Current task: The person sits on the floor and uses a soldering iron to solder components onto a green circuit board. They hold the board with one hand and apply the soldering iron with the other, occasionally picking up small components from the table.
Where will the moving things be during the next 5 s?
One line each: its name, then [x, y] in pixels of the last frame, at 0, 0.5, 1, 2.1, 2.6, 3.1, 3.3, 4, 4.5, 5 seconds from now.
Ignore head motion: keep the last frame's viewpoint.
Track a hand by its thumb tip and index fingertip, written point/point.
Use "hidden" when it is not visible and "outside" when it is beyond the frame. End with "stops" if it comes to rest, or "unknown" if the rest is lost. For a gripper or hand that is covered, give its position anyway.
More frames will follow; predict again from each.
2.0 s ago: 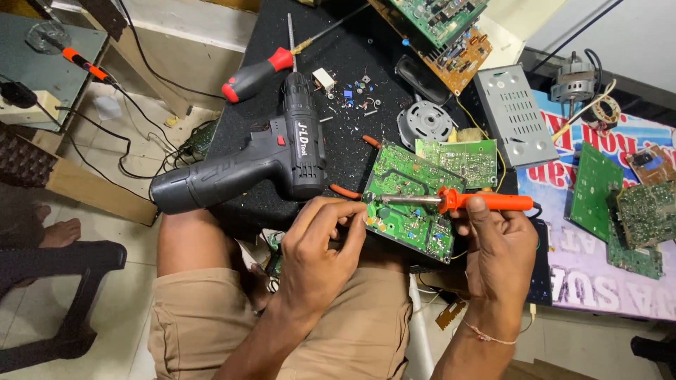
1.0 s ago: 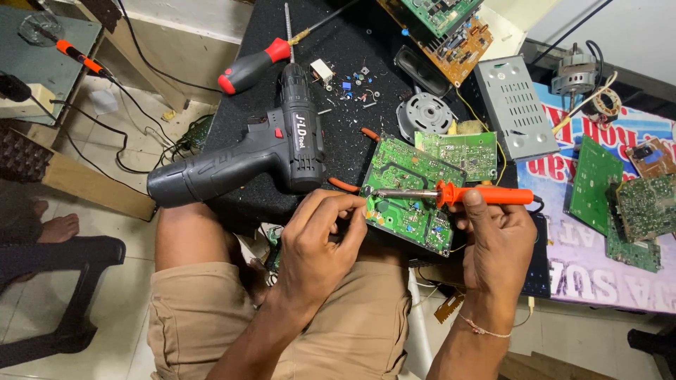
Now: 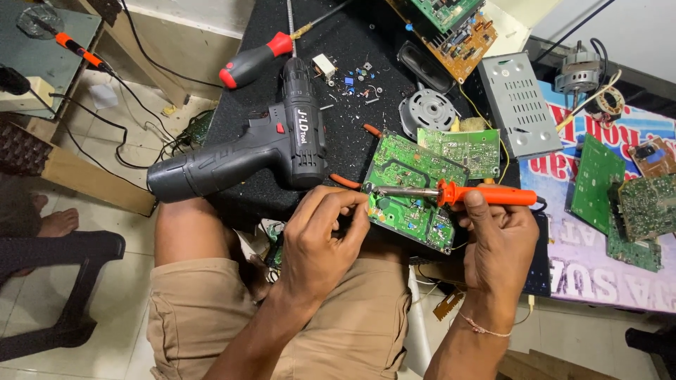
right hand: [471, 194]/[485, 186] [470, 194]/[485, 190] [471, 196]/[483, 190] [475, 189]/[483, 185] [474, 180]/[482, 184] [473, 180]/[482, 185] stops

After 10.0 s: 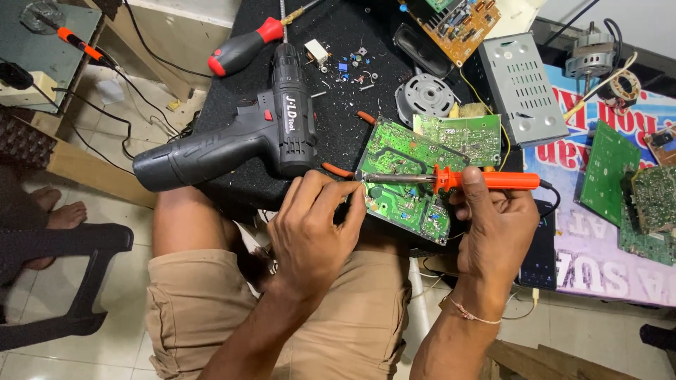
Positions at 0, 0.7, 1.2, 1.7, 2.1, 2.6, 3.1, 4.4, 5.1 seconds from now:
orange-handled soldering iron: [452, 180] [452, 181] [453, 181] [451, 181] [456, 179] [452, 183] [463, 178] [455, 150] [455, 158]
left hand: [358, 187]/[355, 187] [357, 186]/[354, 188] [358, 185]/[355, 188] [350, 184]/[350, 178] [352, 184]/[352, 170] [352, 183]/[352, 172] [350, 181]/[349, 173] [348, 177]/[346, 171] [346, 177]/[346, 173]
right hand: [468, 169]/[484, 176] [467, 170]/[483, 179] [469, 172]/[486, 181] [469, 171]/[485, 179] [473, 171]/[488, 181] [468, 181]/[486, 181] [481, 184]/[502, 172] [463, 152]/[495, 131] [465, 162]/[495, 142]

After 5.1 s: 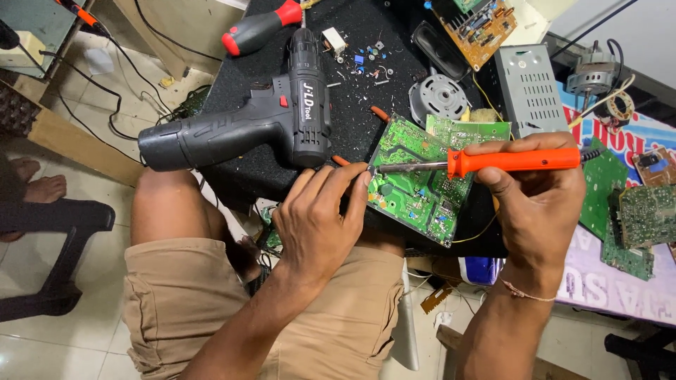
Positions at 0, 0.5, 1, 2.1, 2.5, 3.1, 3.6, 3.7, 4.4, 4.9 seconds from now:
left hand: [363, 173]/[362, 168] [361, 172]/[362, 169] [362, 171]/[362, 177] [364, 171]/[356, 191] [364, 171]/[355, 192] [365, 172]/[355, 194] stops

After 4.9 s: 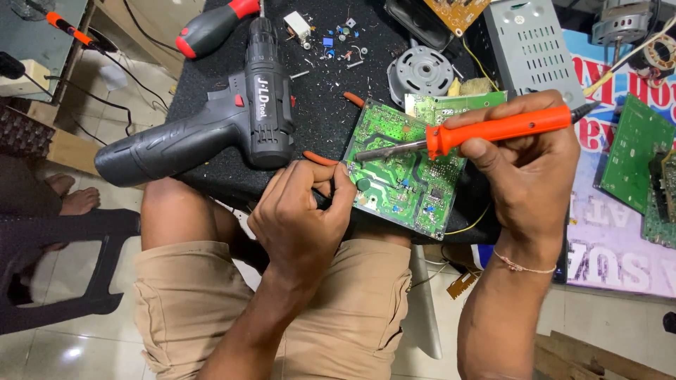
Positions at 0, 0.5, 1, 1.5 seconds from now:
orange-handled soldering iron: [459, 135] [458, 143] [458, 145] [481, 133]
left hand: [332, 169]/[324, 196] [335, 166]/[328, 197] [336, 166]/[337, 175] [339, 155]/[337, 140]
right hand: [464, 141]/[497, 117] [463, 146]/[498, 122] [464, 149]/[499, 123] [492, 138]/[520, 117]

